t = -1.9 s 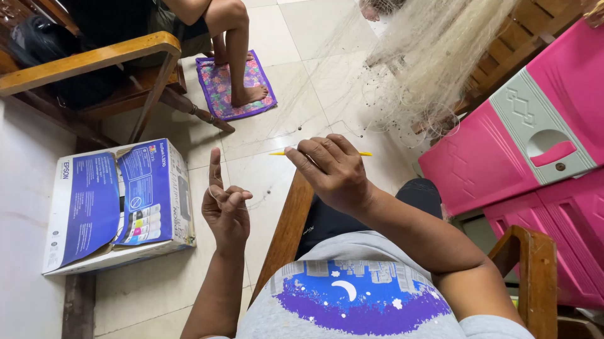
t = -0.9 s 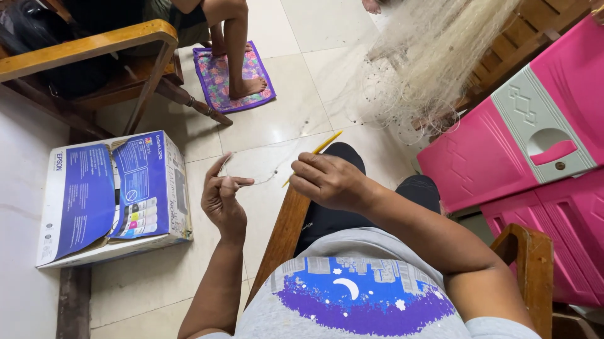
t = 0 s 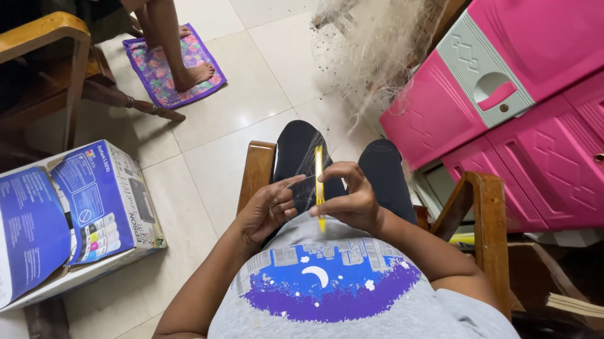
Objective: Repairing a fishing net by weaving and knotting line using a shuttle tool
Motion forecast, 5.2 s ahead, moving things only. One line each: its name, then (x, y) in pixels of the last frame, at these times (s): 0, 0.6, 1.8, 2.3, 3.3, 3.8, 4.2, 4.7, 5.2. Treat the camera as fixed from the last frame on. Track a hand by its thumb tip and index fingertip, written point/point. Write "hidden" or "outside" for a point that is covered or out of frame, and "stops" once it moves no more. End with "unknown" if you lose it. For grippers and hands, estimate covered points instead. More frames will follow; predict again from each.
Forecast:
yellow netting shuttle: (320, 188) (370, 187) (332, 191) (331, 194) (308, 182) (307, 184) (298, 197) (322, 199) (326, 196)
left hand: (283, 186)/(302, 177) (264, 176)/(271, 169) (243, 175)/(250, 193) (266, 193)/(255, 193) (289, 188)/(268, 190) (290, 189)/(271, 188) (295, 187)/(275, 191) (290, 181)/(271, 188) (288, 182)/(269, 191)
right hand: (319, 212)/(314, 212) (362, 195)/(362, 192) (324, 191)/(316, 188) (322, 197)/(314, 195) (313, 186)/(307, 177) (308, 182)/(303, 180) (298, 194)/(294, 193) (324, 203)/(322, 203) (316, 198)/(310, 194)

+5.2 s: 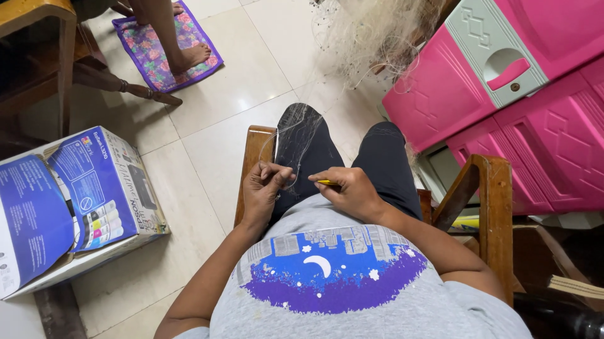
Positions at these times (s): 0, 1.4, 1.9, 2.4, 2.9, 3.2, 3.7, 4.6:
yellow netting shuttle: (327, 183) (333, 175) (328, 189) (320, 190) (334, 150) (330, 147) (324, 146) (304, 196)
right hand: (317, 185)/(311, 181) (326, 178)/(320, 176) (317, 193)/(313, 192) (312, 194)/(295, 183) (314, 155)/(312, 156) (309, 152)/(306, 157) (309, 152)/(305, 160) (308, 216)/(302, 218)

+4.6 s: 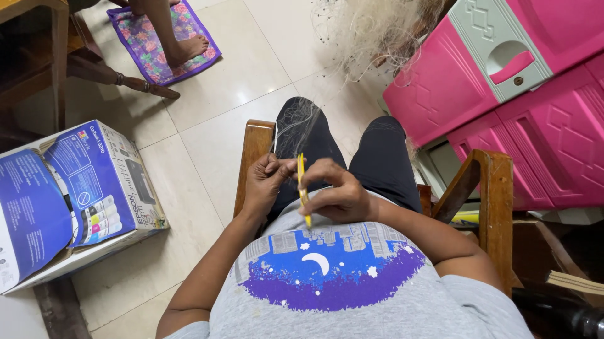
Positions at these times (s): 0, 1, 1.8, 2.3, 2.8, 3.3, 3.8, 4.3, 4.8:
yellow netting shuttle: (304, 191) (338, 165) (318, 170) (308, 170) (306, 166) (299, 175) (327, 177) (347, 161) (386, 144)
left hand: (295, 161)/(276, 174) (283, 157)/(259, 164) (290, 169)/(270, 172) (292, 171)/(274, 171) (292, 171)/(275, 171) (296, 168)/(276, 171) (290, 166)/(275, 174) (293, 168)/(276, 174) (287, 166)/(268, 174)
right hand: (308, 211)/(302, 213) (326, 168)/(322, 165) (319, 175)/(300, 162) (305, 169)/(303, 171) (306, 164)/(303, 165) (298, 178)/(296, 171) (338, 183)/(338, 181) (347, 160)/(345, 158) (405, 137)/(413, 134)

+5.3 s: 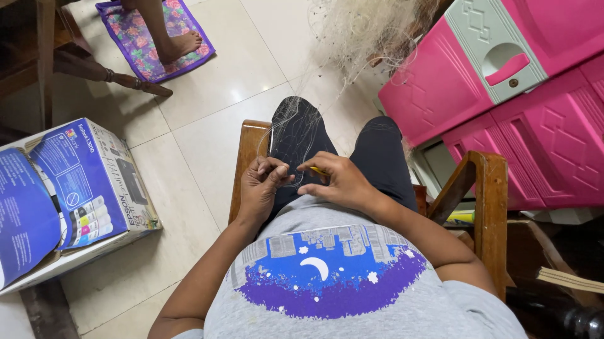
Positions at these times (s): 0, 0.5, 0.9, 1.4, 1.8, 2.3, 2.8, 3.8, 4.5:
yellow netting shuttle: (318, 170) (320, 169) (325, 167) (325, 169) (312, 167) (305, 176) (328, 174) (237, 172) (232, 185)
translucent white fishing net: (366, 40) (368, 37) (367, 35) (365, 38) (365, 41) (364, 43) (362, 38) outside outside
left hand: (284, 166)/(270, 174) (288, 171)/(289, 159) (274, 165)/(279, 167) (270, 171)/(268, 179) (283, 179)/(267, 178) (289, 185)/(271, 179) (279, 177)/(259, 181) (185, 171)/(173, 176) (187, 176)/(167, 177)
right hand: (299, 190)/(300, 169) (303, 176)/(302, 175) (304, 176)/(303, 175) (303, 177)/(303, 174) (321, 165)/(305, 163) (300, 176)/(296, 175) (332, 178)/(334, 176) (227, 179)/(218, 177) (222, 194)/(207, 189)

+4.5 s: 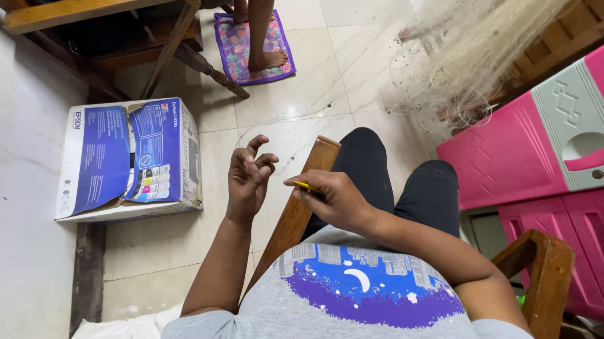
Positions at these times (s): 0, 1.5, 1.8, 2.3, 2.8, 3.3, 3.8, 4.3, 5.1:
yellow netting shuttle: (307, 186) (318, 185) (338, 162) (333, 154) (327, 163) (363, 225) (352, 193) (351, 193) (354, 184)
translucent white fishing net: (453, 55) (471, 68) (473, 74) (472, 77) (474, 78) (473, 82) (466, 87) (458, 87) (461, 85)
left hand: (266, 169)/(251, 164) (285, 169)/(257, 167) (283, 164)/(259, 164) (290, 171)/(270, 169) (302, 174)/(281, 168) (305, 168)/(280, 166) (310, 179)/(281, 174) (307, 184)/(283, 181) (307, 181)/(282, 175)
right hand: (296, 191)/(286, 183) (305, 189)/(292, 187) (322, 163)/(306, 155) (314, 158)/(310, 164) (308, 177)/(310, 164) (375, 226)/(358, 226) (336, 196)/(330, 192) (337, 198)/(333, 195) (343, 184)/(338, 183)

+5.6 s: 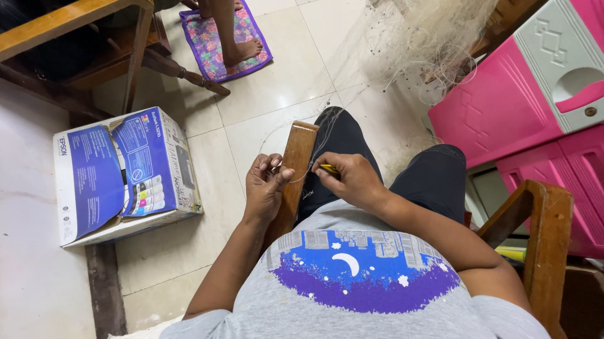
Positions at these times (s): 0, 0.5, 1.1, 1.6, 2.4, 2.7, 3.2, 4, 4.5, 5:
yellow netting shuttle: (329, 169) (330, 182) (336, 180) (357, 171) (367, 180) (336, 212) (312, 160) (303, 173) (297, 180) (323, 164)
translucent white fishing net: (423, 45) (422, 43) (434, 29) (432, 31) (427, 36) (428, 36) (424, 39) stops
left hand: (290, 171)/(264, 169) (296, 175)/(274, 172) (298, 174)/(269, 169) (285, 162)/(260, 167) (277, 163)/(260, 175) (291, 173)/(265, 175) (268, 173)/(264, 172) (275, 177)/(279, 177) (274, 175)/(280, 175) (292, 173)/(276, 177)
right hand: (320, 170)/(316, 171) (317, 191)/(312, 191) (326, 186)/(315, 185) (347, 162)/(332, 146) (361, 186)/(344, 187) (332, 218)/(304, 210) (315, 163)/(304, 157) (301, 170)/(300, 169) (295, 177)/(292, 178) (335, 161)/(333, 157)

